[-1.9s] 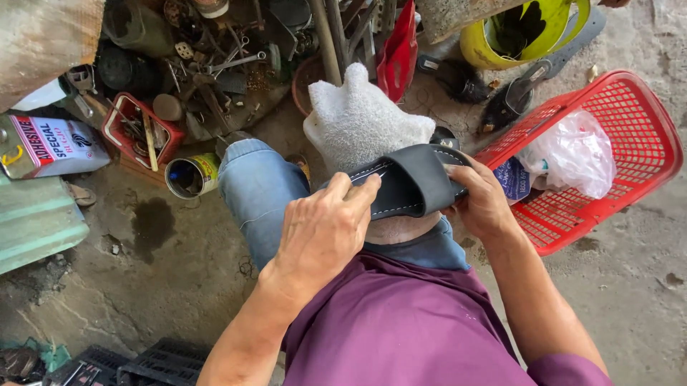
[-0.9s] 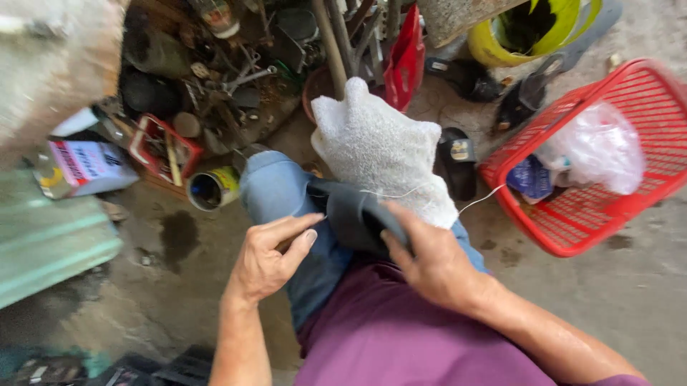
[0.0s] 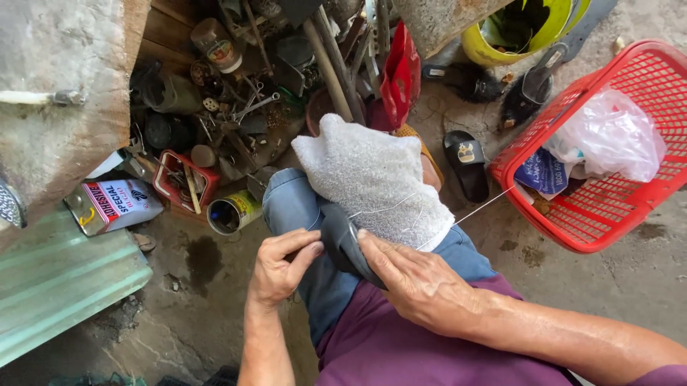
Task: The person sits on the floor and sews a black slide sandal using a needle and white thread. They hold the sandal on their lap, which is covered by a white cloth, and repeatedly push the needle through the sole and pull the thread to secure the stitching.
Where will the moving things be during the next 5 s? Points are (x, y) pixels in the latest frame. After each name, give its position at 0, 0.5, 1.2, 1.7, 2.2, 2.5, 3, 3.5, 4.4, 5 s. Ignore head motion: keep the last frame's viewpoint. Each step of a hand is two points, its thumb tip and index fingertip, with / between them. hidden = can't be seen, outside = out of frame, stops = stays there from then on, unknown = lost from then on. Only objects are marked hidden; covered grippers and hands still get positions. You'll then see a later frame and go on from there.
black slide sandal: (346, 243) (348, 264) (362, 264) (361, 261) (358, 263) (356, 268) (356, 261) (358, 270) (372, 254) (420, 232)
sewing awl needle: (301, 250) hidden hidden hidden (324, 275) (298, 279) (297, 281) (293, 287) (309, 292) (372, 248)
white thread: (408, 231) (351, 235) (371, 249) (370, 242) (364, 249) (325, 270) (383, 281) (312, 268) (315, 284) (314, 233)
left hand: (320, 246)/(324, 239) (315, 266)/(316, 257) (335, 267)/(338, 263) (340, 271)/(334, 264) (348, 274)/(320, 279) (318, 279)/(283, 295) (303, 276)/(299, 293) (294, 279)/(298, 298) (318, 290)/(313, 305) (362, 252)/(369, 247)
right hand: (395, 274)/(363, 240) (366, 248)/(361, 222) (385, 283)/(376, 272) (383, 260)/(372, 249) (396, 266)/(346, 255) (390, 275)/(339, 258) (421, 299)/(418, 309) (317, 264)/(312, 247) (381, 293)/(365, 246) (449, 233)/(439, 218)

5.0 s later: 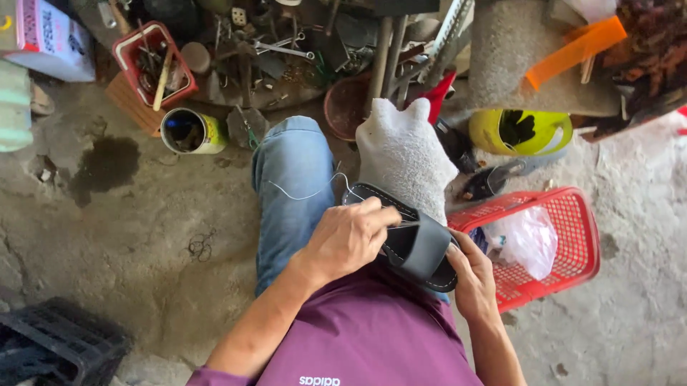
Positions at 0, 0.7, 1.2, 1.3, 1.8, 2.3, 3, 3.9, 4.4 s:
black slide sandal: (406, 238) (406, 239) (406, 236) (407, 235) (411, 235) (408, 232) (405, 230) (408, 231) (394, 203)
sewing awl needle: (393, 226) (383, 219) (360, 220) (364, 218) (361, 223) (347, 223) (394, 247) (370, 222) (319, 189)
white thread: (346, 188) (386, 212) (391, 211) (391, 212) (394, 227) (389, 223) (385, 223) (392, 223) (364, 194)
left hand: (380, 226)/(391, 224) (397, 224)/(396, 211) (379, 224)/(376, 222) (387, 221)/(384, 216) (382, 231)/(376, 235) (383, 223)/(383, 213) (393, 240)/(375, 246) (389, 227)/(380, 225) (356, 194)/(352, 171)
right hand: (449, 245)/(438, 232) (446, 245)/(440, 228) (450, 244)/(445, 226) (449, 245)/(445, 226) (453, 246)/(449, 227) (451, 243)/(448, 222) (451, 244)/(446, 225) (448, 241)/(445, 225) (426, 217)/(433, 194)

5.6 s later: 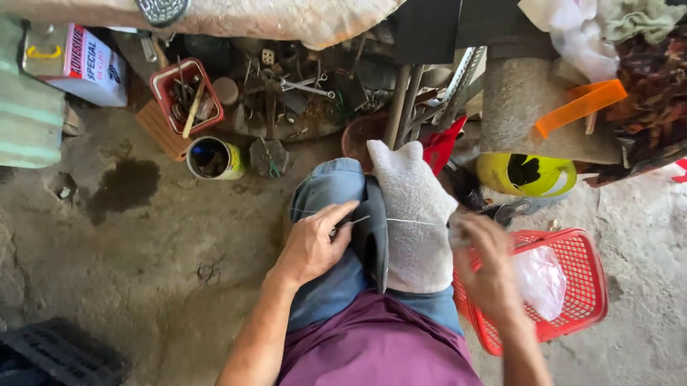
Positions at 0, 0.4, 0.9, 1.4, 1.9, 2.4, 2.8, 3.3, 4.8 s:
black slide sandal: (374, 234) (374, 234) (374, 234) (382, 240) (419, 253) (477, 263) (474, 279) (476, 268) (494, 260)
sewing awl needle: (343, 225) (343, 225) (369, 233) (330, 232) (410, 274) (424, 275) (444, 287) (463, 253) hidden
white thread: (413, 222) (398, 230) (470, 261) (349, 219) (356, 215) (366, 228) stops
left hand: (347, 226)/(357, 203) (340, 227)/(356, 220) (363, 233)/(376, 224) (325, 246)/(333, 227) (387, 297)/(402, 276) (407, 290)/(418, 271) (428, 299)/(439, 284) (444, 262)/(456, 255) (460, 244)/(450, 253)
right hand: (457, 246)/(457, 222) (404, 234)/(412, 250) (498, 245)/(502, 278) (387, 271)/(393, 226) (388, 278)/(453, 234) (498, 286)/(497, 221) (514, 268)/(492, 242) (505, 259)/(490, 233) (503, 245)/(497, 249)

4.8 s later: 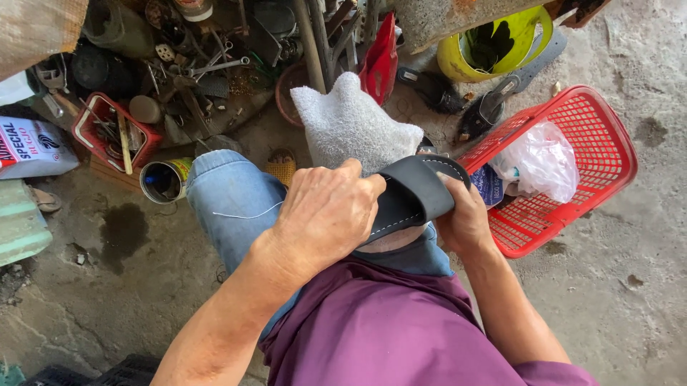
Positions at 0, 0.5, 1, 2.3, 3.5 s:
black slide sandal: (399, 199) (354, 205) (330, 213) (331, 233) (326, 232)
sewing awl needle: hidden (293, 218) (271, 216) hidden (282, 246)
white thread: (252, 216) (252, 216) (364, 217) (370, 242) (334, 223)
left hand: (366, 192)/(365, 204) (306, 219)/(326, 203) (295, 214)/(302, 209) (303, 240)/(305, 229) (323, 257)/(272, 235)
right hand: (435, 166)/(429, 173) (388, 221)/(390, 197) (360, 246)/(356, 206) (393, 259)/(390, 266) (373, 255)/(332, 236)

